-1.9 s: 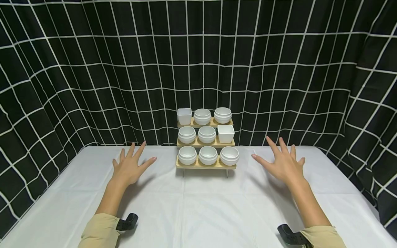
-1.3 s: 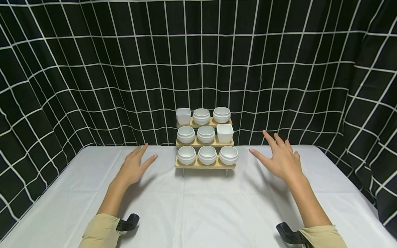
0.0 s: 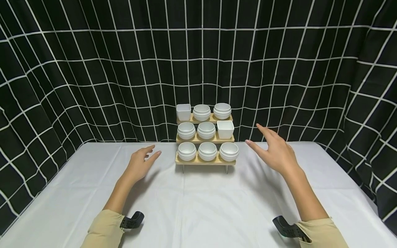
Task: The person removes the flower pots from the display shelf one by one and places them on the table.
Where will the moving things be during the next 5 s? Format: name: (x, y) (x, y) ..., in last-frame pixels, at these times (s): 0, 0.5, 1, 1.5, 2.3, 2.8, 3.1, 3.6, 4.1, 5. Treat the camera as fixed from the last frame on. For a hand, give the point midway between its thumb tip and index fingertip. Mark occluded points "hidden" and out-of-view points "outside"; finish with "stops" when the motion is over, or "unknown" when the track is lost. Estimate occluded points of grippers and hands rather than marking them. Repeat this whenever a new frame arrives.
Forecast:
left hand: (170, 147) (173, 149) (175, 149) (178, 151) (183, 154) (186, 156) stops
right hand: (256, 131) (255, 131) (250, 126) (244, 121) (231, 117) (227, 116) (223, 113) (218, 111) (214, 109) (205, 105)

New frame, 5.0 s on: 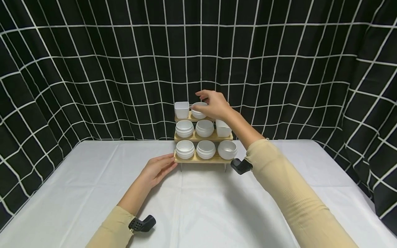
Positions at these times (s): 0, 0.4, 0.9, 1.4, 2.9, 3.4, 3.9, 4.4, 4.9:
white square flower pot: (182, 110) (182, 110) (182, 110) (182, 110) (182, 109) (182, 106) (182, 102) (184, 102) (186, 104)
right hand: (203, 103) (199, 102) (195, 100) (190, 102) (191, 107) (191, 104) (190, 102) (191, 100) (194, 103)

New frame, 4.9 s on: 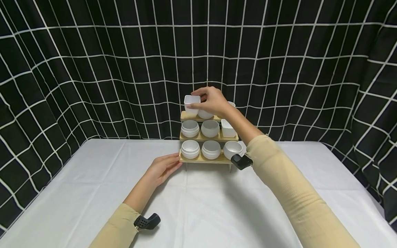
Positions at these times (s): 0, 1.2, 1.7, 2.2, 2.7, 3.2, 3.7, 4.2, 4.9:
white square flower pot: (192, 104) (198, 110) (199, 113) (201, 116) (202, 122) (202, 127) (203, 131) (204, 137) (202, 145)
right hand: (200, 103) (206, 108) (206, 111) (207, 114) (208, 120) (208, 123) (209, 128) (210, 133) (208, 140)

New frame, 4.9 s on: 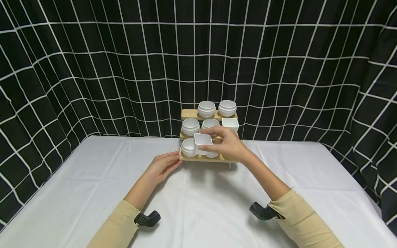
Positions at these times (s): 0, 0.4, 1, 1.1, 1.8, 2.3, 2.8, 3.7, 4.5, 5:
white square flower pot: (203, 143) (200, 149) (196, 158) (196, 159) (193, 165) (191, 170) (191, 172) (190, 177) stops
right hand: (209, 139) (207, 144) (203, 152) (202, 153) (199, 159) (198, 165) stops

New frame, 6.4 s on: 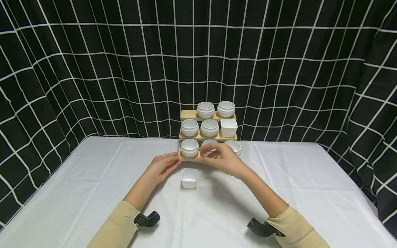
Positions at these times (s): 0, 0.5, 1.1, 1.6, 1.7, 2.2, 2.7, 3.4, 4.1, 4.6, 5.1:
right hand: (208, 152) (211, 148) (211, 145) (212, 138) (212, 136) (215, 127) (217, 118) (217, 110) (215, 107) stops

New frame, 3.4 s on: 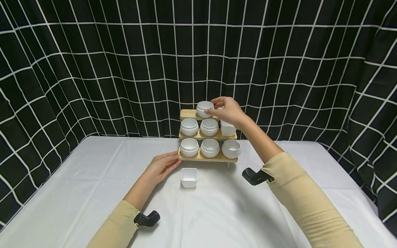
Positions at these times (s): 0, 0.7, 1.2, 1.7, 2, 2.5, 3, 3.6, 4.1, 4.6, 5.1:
white round flower pot: (205, 110) (205, 110) (205, 109) (204, 109) (203, 109) (202, 109) (200, 108) (200, 108) (203, 108) (203, 112) (208, 119)
right hand: (216, 109) (214, 107) (214, 106) (212, 106) (210, 106) (209, 107) (208, 107) (207, 106) (209, 106) (211, 109) (214, 117)

